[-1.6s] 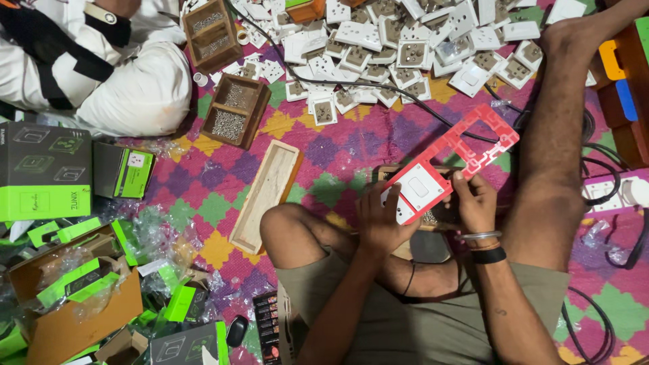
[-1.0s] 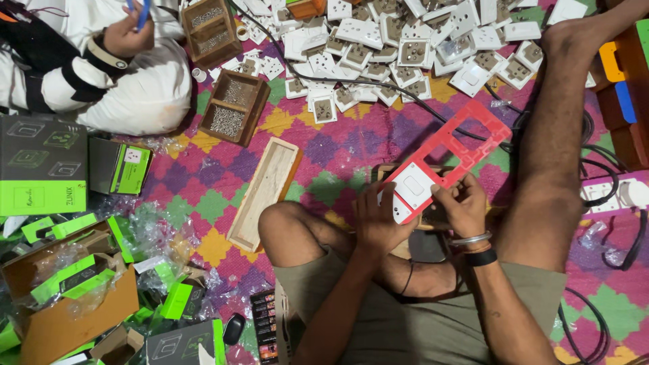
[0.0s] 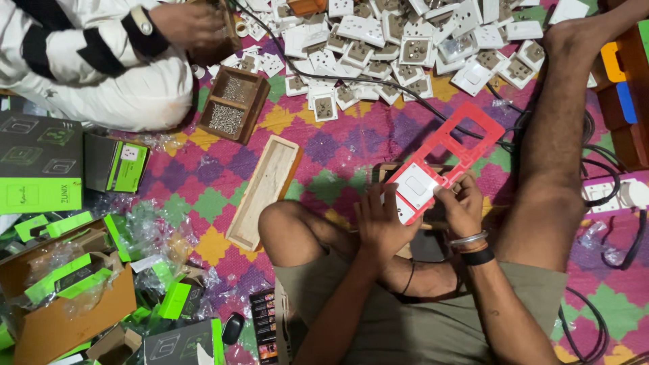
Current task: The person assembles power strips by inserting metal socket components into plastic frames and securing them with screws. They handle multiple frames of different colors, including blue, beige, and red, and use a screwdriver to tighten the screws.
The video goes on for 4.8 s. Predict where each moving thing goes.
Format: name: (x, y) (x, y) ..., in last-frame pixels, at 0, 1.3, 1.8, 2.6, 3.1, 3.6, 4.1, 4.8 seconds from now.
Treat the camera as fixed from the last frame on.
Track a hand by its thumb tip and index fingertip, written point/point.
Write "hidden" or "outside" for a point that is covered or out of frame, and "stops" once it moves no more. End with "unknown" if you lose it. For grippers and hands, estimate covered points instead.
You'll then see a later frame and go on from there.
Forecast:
red plastic frame with white socket modules: (443, 163) (407, 145) (447, 177) (406, 148) (444, 166) (439, 173) (399, 166) (413, 173)
left hand: (418, 209)/(392, 185) (387, 195)/(356, 161) (409, 216)/(394, 174) (391, 202)/(357, 165) (420, 224)/(413, 180) (413, 236)/(427, 190) (366, 209)/(391, 181) (375, 209)/(407, 190)
right hand: (437, 188)/(444, 180) (401, 207)/(402, 202) (441, 185)/(438, 179) (417, 195)/(416, 192) (458, 171)/(459, 175) (459, 172)/(453, 174) (430, 210)/(426, 205) (427, 187)/(425, 188)

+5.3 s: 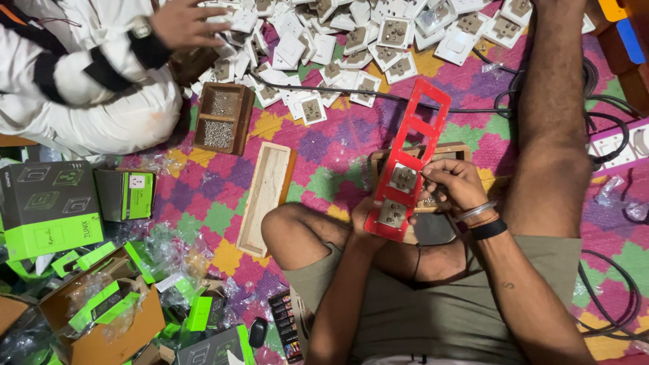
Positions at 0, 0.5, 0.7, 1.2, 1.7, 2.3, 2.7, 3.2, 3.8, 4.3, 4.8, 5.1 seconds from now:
red plastic frame with white socket modules: (410, 159) (406, 160) (404, 160) (396, 162) (404, 163) (423, 167) (430, 173) (430, 171) (431, 172) (434, 175) (449, 166) (447, 159)
left hand: (378, 201)/(407, 176) (373, 200)/(407, 174) (370, 198)/(404, 173) (364, 197)/(395, 176) (378, 196)/(404, 178) (397, 207)/(408, 171) (406, 214)/(415, 170) (408, 216)/(416, 170) (407, 217)/(418, 170) (411, 219)/(419, 173) (410, 221)/(425, 177) (403, 213)/(414, 185)
right hand: (428, 172)/(425, 173) (425, 170)/(423, 171) (424, 174)/(423, 169) (427, 187)/(419, 173) (441, 198)/(444, 191) (437, 173)/(438, 169) (434, 173)/(431, 171) (433, 173)/(431, 173) (430, 173)/(436, 173) (438, 167)/(449, 164) (449, 154)/(463, 158) (452, 150)/(462, 152)

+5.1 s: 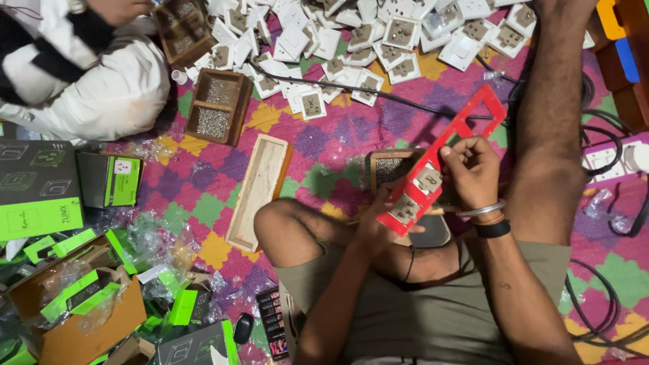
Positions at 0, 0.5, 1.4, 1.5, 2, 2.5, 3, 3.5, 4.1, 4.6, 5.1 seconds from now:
red plastic frame with white socket modules: (442, 159) (397, 135) (418, 140) (419, 141) (419, 143) (406, 133) (397, 118) (389, 113) (405, 123) (428, 146) (441, 157)
left hand: (397, 210)/(408, 183) (355, 187)/(377, 177) (374, 191)/(384, 168) (376, 191)/(385, 167) (375, 184)/(390, 165) (365, 175)/(393, 157) (358, 161)/(383, 143) (356, 156)/(379, 138) (370, 162)/(381, 140) (386, 192)/(395, 168) (397, 200)/(407, 173)
right hand: (447, 150)/(458, 152) (431, 198)/(434, 196) (424, 177)/(421, 181) (422, 177)/(419, 181) (421, 174)/(420, 177) (415, 168)/(417, 162) (411, 164)/(411, 144) (430, 161)/(435, 158) (439, 167)/(439, 165) (441, 174)/(438, 171) (425, 184)/(425, 173)

